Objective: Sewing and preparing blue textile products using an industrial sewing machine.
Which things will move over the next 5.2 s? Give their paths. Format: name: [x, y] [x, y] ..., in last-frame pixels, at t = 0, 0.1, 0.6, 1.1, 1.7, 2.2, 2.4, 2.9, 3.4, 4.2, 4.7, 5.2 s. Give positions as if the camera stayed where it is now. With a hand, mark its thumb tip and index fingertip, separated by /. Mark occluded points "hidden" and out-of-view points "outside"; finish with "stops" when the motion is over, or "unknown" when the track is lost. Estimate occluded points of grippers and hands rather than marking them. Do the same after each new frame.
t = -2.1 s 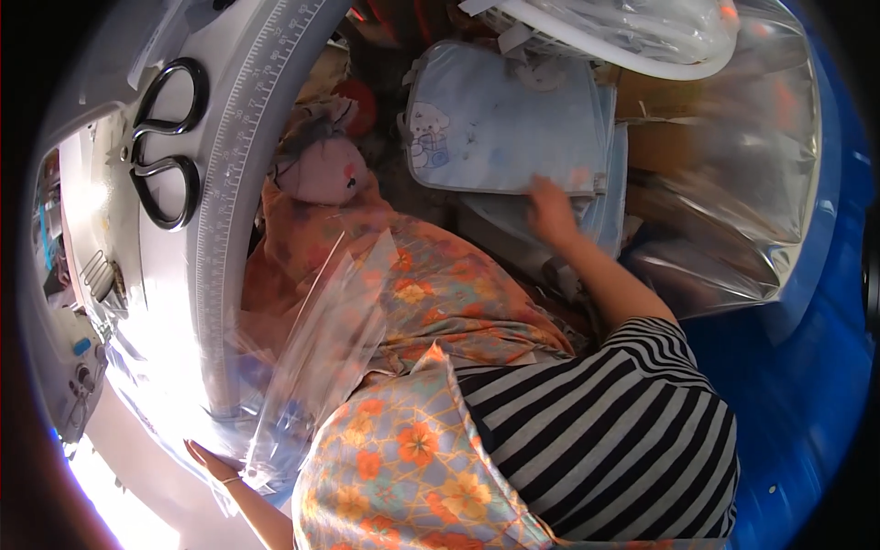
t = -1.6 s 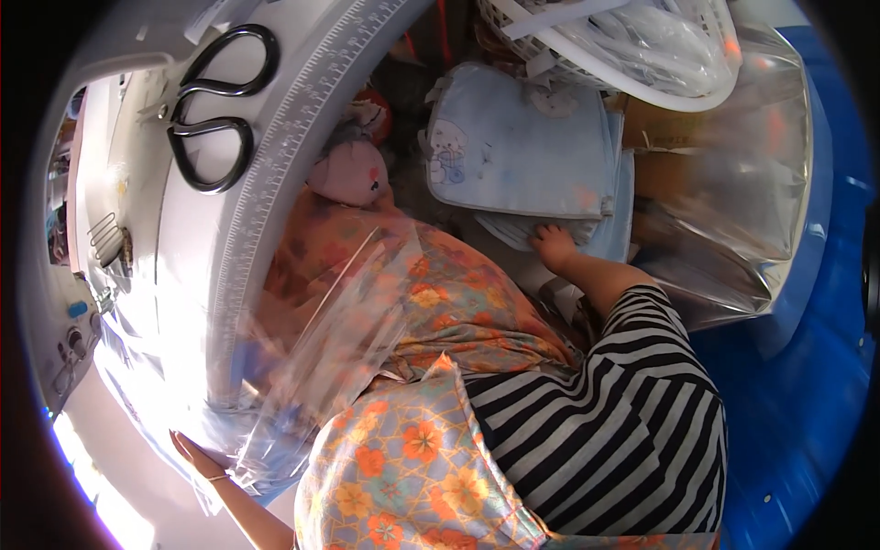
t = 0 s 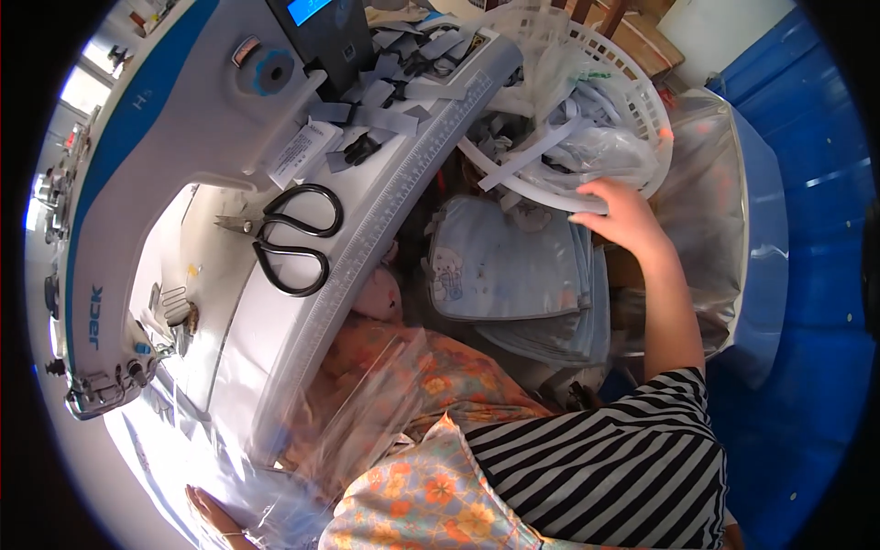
light blue cartoon-print fabric cover: [193, 481] [193, 481] [193, 481] [193, 481] [193, 481] [193, 481] [193, 481] [193, 481] [193, 481] [205, 467] [210, 456] [240, 505]
clear plastic sheet: [351, 412] [351, 412] [351, 412] [351, 412] [351, 412] [252, 451] [223, 475] outside [284, 484] [228, 440] [248, 429] [285, 458]
white plastic basket: [571, 117] [569, 113] [571, 123] [575, 151] stops
left hand: [196, 489]/[185, 485] [194, 488]/[185, 484] [199, 483]/[189, 479] [206, 479]/[199, 476] [175, 539]/[169, 538] [241, 546]/[240, 539] outside/[226, 549] outside [242, 536]/[229, 537] [121, 376]/[120, 374] [138, 350]/[139, 353] [178, 380]/[171, 374]
right hand: [580, 209]/[584, 186] [584, 217]/[584, 198] [591, 226]/[586, 208] [458, 250]/[443, 226] [223, 409]/[176, 380] [238, 480]/[218, 489] unknown

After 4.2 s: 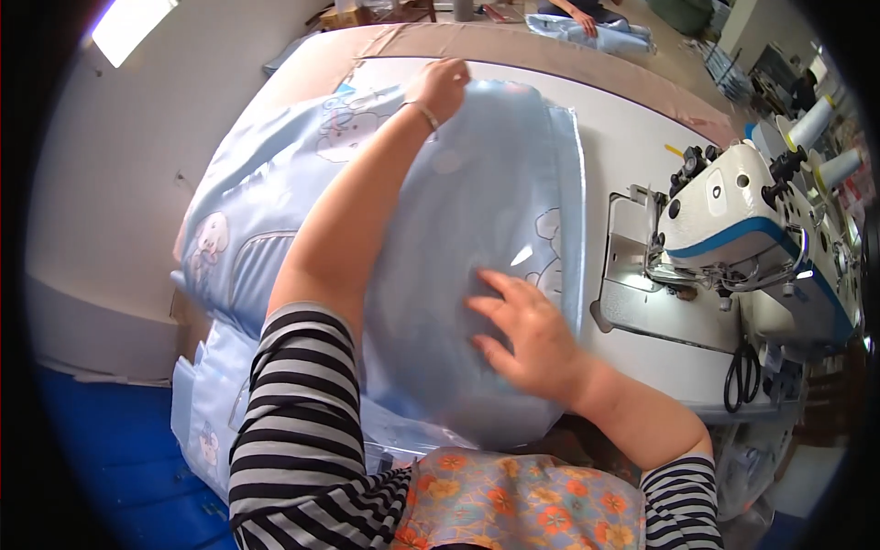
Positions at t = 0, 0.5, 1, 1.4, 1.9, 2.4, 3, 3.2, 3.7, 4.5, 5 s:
light blue cartoon-print fabric cover: [419, 254] [429, 269] [422, 328] [385, 293] [387, 292] [387, 287] [392, 305] [393, 315] [397, 311] [418, 319] [432, 311]
clear plastic sheet: [433, 261] [432, 281] [427, 323] [432, 340] [415, 336] [414, 332] [383, 285] [382, 293] [383, 295] [397, 294] [403, 283]
left hand: [462, 81]/[462, 78] [515, 116]/[498, 112] [620, 265]/[615, 247] [623, 259]/[618, 248] [622, 252]/[615, 245] [632, 257]/[626, 246] [620, 294]/[634, 279] [626, 297]/[639, 280] [627, 281]/[630, 265] [610, 339]/[629, 297] [606, 336]/[622, 293]
right hand: [480, 337]/[476, 297] [547, 266]/[557, 211] [527, 284]/[528, 249] [622, 369]/[624, 350] [597, 359]/[594, 341] [592, 375]/[592, 355] [603, 392]/[601, 382] [611, 392]/[611, 384] [626, 370]/[621, 362] [575, 450]/[608, 433] [567, 452]/[564, 442]

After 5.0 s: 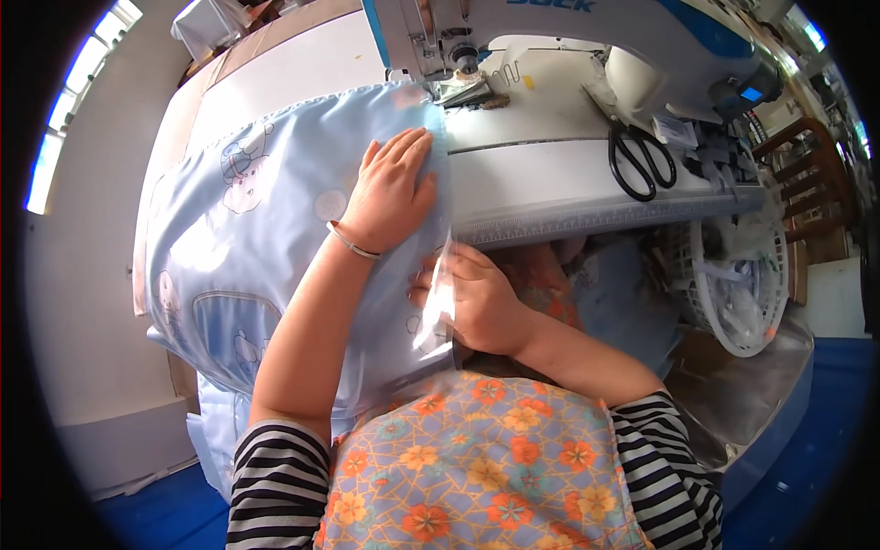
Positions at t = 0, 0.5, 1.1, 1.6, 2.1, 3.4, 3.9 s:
light blue cartoon-print fabric cover: [303, 241] [308, 227] [271, 210] [270, 213] [286, 234] [294, 186] [300, 179]
clear plastic sheet: [316, 247] [321, 232] [282, 212] [281, 215] [297, 238] [304, 187] [310, 185]
left hand: [428, 179]/[426, 136] [433, 186]/[429, 141] [441, 198]/[437, 156] [443, 198]/[439, 155] [440, 185]/[437, 146] [428, 155]/[436, 124] [434, 157]/[442, 128]
right hand: [434, 303]/[417, 291] [504, 232]/[487, 222] [575, 30]/[586, 25] [585, 40]/[595, 29] [476, 277]/[455, 254] [473, 216]/[445, 196] [473, 203]/[448, 190]

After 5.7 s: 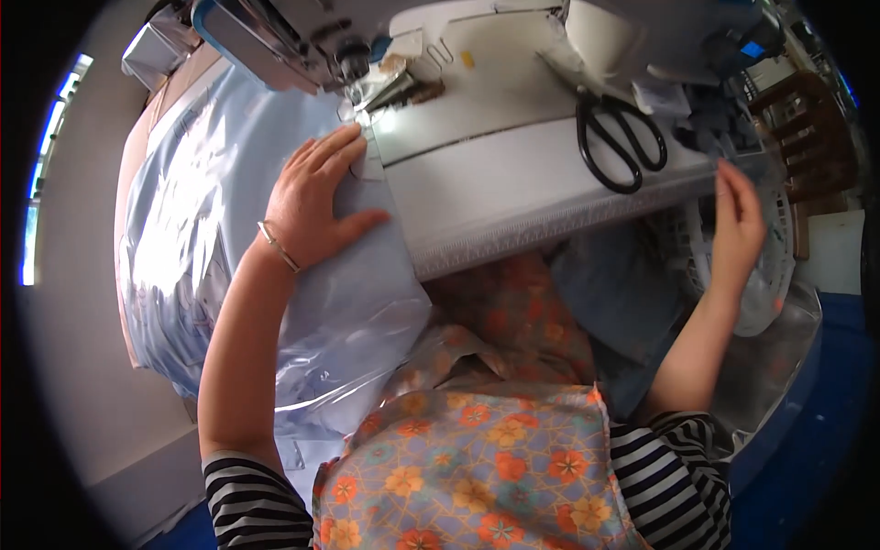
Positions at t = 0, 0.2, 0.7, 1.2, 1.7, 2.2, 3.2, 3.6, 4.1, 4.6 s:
light blue cartoon-print fabric cover: [254, 234] [259, 238] [245, 245] stops
clear plastic sheet: [261, 254] [270, 257] [262, 264] [262, 264] [262, 264] [262, 264] [262, 264] [245, 268] [246, 263] [251, 261]
gray fabric strap: hidden hidden hidden hidden hidden [699, 207] [293, 174] [315, 166] [333, 242] [351, 298]
left hand: [375, 215]/[360, 145] [371, 238]/[361, 195] [343, 207]/[344, 202] [349, 206]/[351, 196] [376, 214]/[380, 191] [357, 218]/[366, 193] [297, 185]/[291, 176] [312, 208]/[307, 207] [337, 166]/[339, 159] [350, 153]/[351, 153]
right hand: [710, 184]/[713, 166] [739, 167]/[739, 156] [703, 133]/[713, 132] [731, 114]/[733, 112] [720, 101]/[724, 94] [690, 213]/[693, 201] [331, 203]/[308, 183] [380, 224]/[353, 185] [331, 207]/[324, 187] [368, 261]/[319, 248]

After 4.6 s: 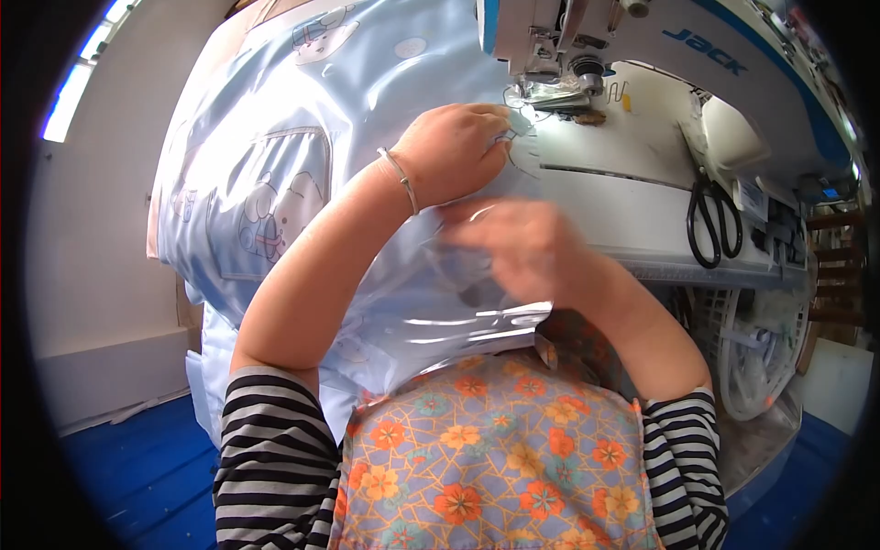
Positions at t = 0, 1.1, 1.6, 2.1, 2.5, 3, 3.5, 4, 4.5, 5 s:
light blue cartoon-print fabric cover: [337, 179] [350, 177] [360, 174] [368, 188] [359, 188] [324, 194] [328, 196] [328, 196] [339, 208] [345, 211]
clear plastic sheet: [357, 199] [370, 196] [374, 186] [381, 205] [371, 209] [344, 231] [351, 227] [340, 162] [352, 219] [358, 213]
gray fabric strap: [467, 275] [491, 241] [480, 234] [492, 139] stops
left hand: [506, 140]/[499, 138] [513, 146]/[527, 118] [509, 142]/[525, 114] [339, 177]/[312, 151] [336, 106]/[324, 79] [488, 259]/[515, 176] [491, 249]/[469, 243] [463, 194]/[459, 194] [483, 235]/[479, 232] [507, 247]/[498, 233]
right hand: [492, 246]/[454, 217] [522, 212]/[520, 153] [519, 247]/[517, 192] [525, 214]/[518, 160] [488, 286]/[469, 257] [484, 315]/[472, 287] [449, 329]/[429, 311] [389, 250]/[386, 223] [534, 269]/[531, 226] [480, 305]/[474, 284]

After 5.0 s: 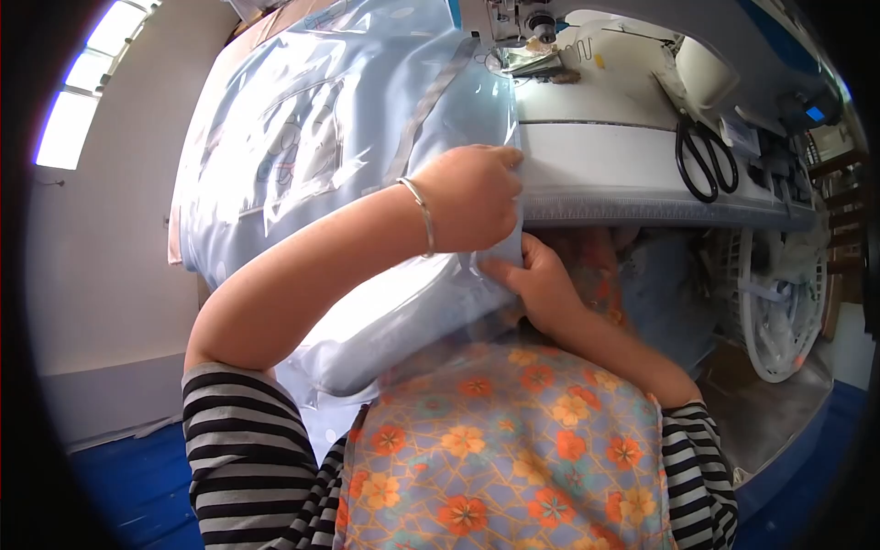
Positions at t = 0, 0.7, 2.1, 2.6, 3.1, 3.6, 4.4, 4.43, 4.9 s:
light blue cartoon-print fabric cover: [351, 179] [356, 154] [346, 147] [336, 180] [325, 170] [325, 170] [344, 161] stops
clear plastic sheet: [364, 186] [376, 168] [364, 136] [345, 112] [330, 92] [314, 85] [366, 176] stops
left hand: [503, 200]/[495, 191] [492, 163]/[511, 116] [455, 253]/[474, 193] [324, 150]/[317, 144] [263, 237]/[254, 184] [133, 103]/[130, 107] [474, 177]/[480, 172] [477, 173]/[482, 168] [472, 141]/[472, 134]
right hand: [485, 262]/[479, 246] [491, 251]/[490, 233] [500, 225]/[486, 205] [501, 189]/[505, 148] [533, 62]/[524, 64] [577, 144]/[546, 179] [506, 244]/[493, 228] [500, 244]/[488, 228] [479, 253]/[470, 228]

